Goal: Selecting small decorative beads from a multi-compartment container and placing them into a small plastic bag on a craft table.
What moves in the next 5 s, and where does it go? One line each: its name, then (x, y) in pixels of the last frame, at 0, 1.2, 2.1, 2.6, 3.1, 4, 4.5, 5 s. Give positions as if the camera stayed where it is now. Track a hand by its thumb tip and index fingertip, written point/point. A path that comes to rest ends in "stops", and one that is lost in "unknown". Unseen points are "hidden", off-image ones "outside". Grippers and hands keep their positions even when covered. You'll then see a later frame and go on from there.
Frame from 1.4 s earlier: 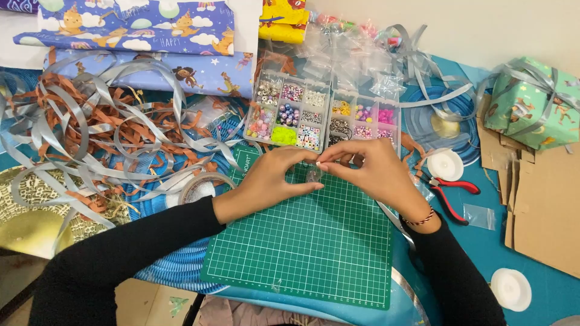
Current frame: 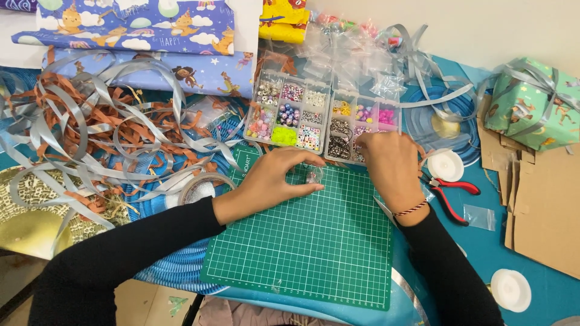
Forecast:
right hand: (365, 153)/(359, 146) (328, 171)/(318, 165) (357, 154)/(357, 148) (361, 154)/(360, 150) (361, 155)/(358, 152) (336, 169)/(324, 165) (329, 169)/(318, 161) (371, 160)/(365, 151)

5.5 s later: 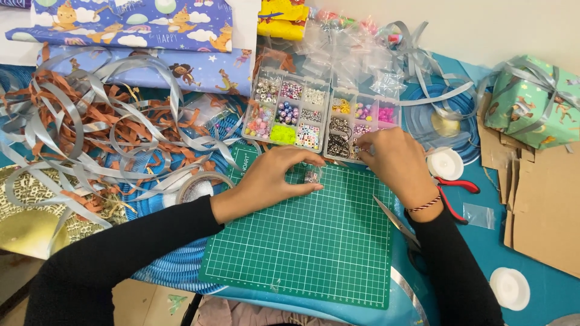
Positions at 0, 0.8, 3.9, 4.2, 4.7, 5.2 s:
small clear plastic bag of beads: (313, 176) (313, 175) (318, 166) (313, 175) (313, 203) (333, 165)
left hand: (319, 189)/(323, 163) (317, 188)/(323, 164) (319, 177)/(326, 152) (313, 159)/(320, 126) (298, 142)/(311, 124) (296, 140)/(309, 137)
right hand: (365, 156)/(362, 151) (337, 172)/(325, 160) (355, 242)/(358, 226) (330, 164)/(346, 165) (320, 192)/(324, 193) (331, 172)/(337, 172)

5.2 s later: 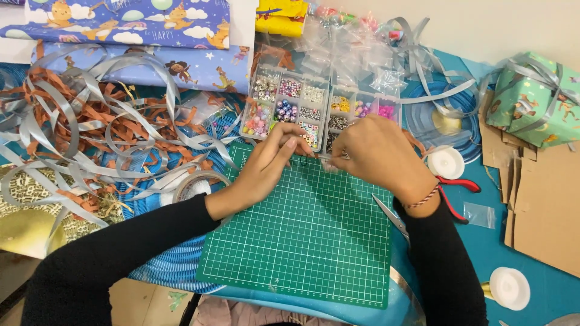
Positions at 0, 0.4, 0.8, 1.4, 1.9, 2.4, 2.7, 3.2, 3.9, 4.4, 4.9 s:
small clear plastic bag of beads: (330, 164) (317, 170) (310, 185) (317, 185) (318, 168) stops
small yellow bead: hidden hidden hidden hidden hidden hidden (348, 152) (317, 165) hidden hidden hidden
left hand: (291, 139)/(304, 135) (293, 142)/(306, 139) (310, 162)/(327, 164) (318, 201)/(331, 176) (319, 182)/(324, 162) (318, 181)/(321, 158) stops
right hand: (328, 171)/(334, 171) (330, 164)/(333, 167) (325, 175)/(317, 178) (375, 141)/(374, 141) (366, 148)/(362, 147) (367, 142)/(368, 148) (355, 152)/(349, 150) (334, 158)/(323, 157) (360, 146)/(356, 149) (354, 146)/(353, 149) (369, 148)/(362, 150)

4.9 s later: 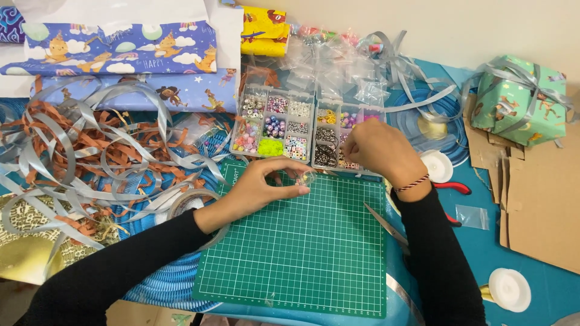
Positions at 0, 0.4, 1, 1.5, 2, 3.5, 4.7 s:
small clear plastic bag of beads: (304, 179) (304, 179) (304, 180) (304, 179) (304, 181) (300, 180) (297, 189)
left hand: (308, 193)/(310, 169) (307, 193)/(309, 171) (308, 193)/(310, 170) (307, 193)/(309, 170) (307, 196)/(309, 171) (300, 178)/(308, 171) (298, 183)/(304, 180)
right hand: (357, 158)/(351, 160) (348, 159)/(340, 159) (344, 159)/(343, 161) (348, 160)/(345, 160) (327, 166)/(322, 159) (306, 169)/(308, 170) (306, 173)/(299, 162)

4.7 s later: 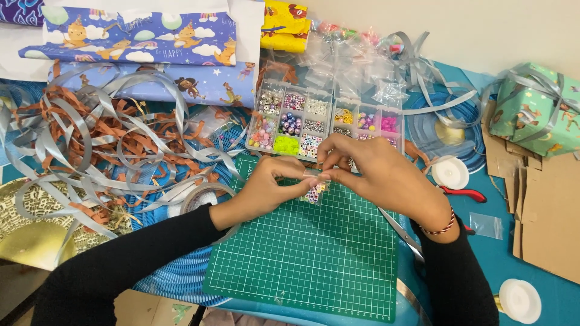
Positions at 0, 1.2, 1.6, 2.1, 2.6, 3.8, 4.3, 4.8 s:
small clear plastic bag of beads: (315, 188) (310, 186) (320, 189) (328, 192) (327, 196) (322, 205) stops
left hand: (316, 183)/(322, 180) (321, 205)/(309, 197) (326, 206)/(323, 196) (327, 207)/(327, 198) (325, 210)/(321, 204) (324, 217)/(321, 208) (328, 201)/(328, 196) (323, 197)/(322, 198)
right hand: (326, 173)/(319, 161) (320, 184)/(318, 188) (335, 187)/(333, 203) (342, 185)/(342, 206) (340, 191)/(334, 206) (333, 200)/(333, 215) (339, 196)/(341, 214) (333, 198)/(338, 214)

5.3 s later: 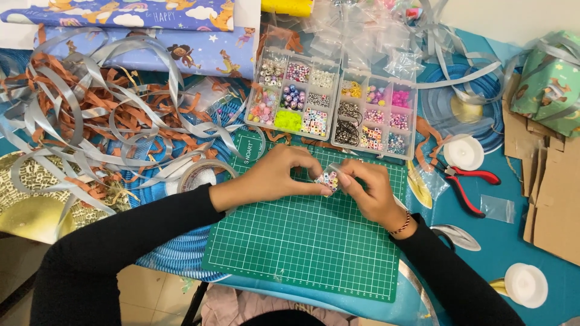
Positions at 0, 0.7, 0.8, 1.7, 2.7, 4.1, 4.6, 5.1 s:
small clear plastic bag of beads: (328, 179) (327, 184) (329, 183) (331, 184) (327, 184) (322, 191) (324, 186) (320, 198)
left hand: (328, 192)/(323, 182) (329, 178)/(316, 189) (328, 176)/(319, 185) (325, 183)/(323, 182) (328, 185)/(325, 184) (326, 199)/(319, 196) (326, 196)/(324, 189) (324, 187)/(321, 190)
right hand: (341, 173)/(340, 189) (342, 173)/(341, 190) (346, 172)/(342, 189) (347, 173)/(343, 191) (338, 181)/(343, 191) (336, 182)/(327, 192) (338, 180)/(332, 192) (330, 184)/(332, 198)

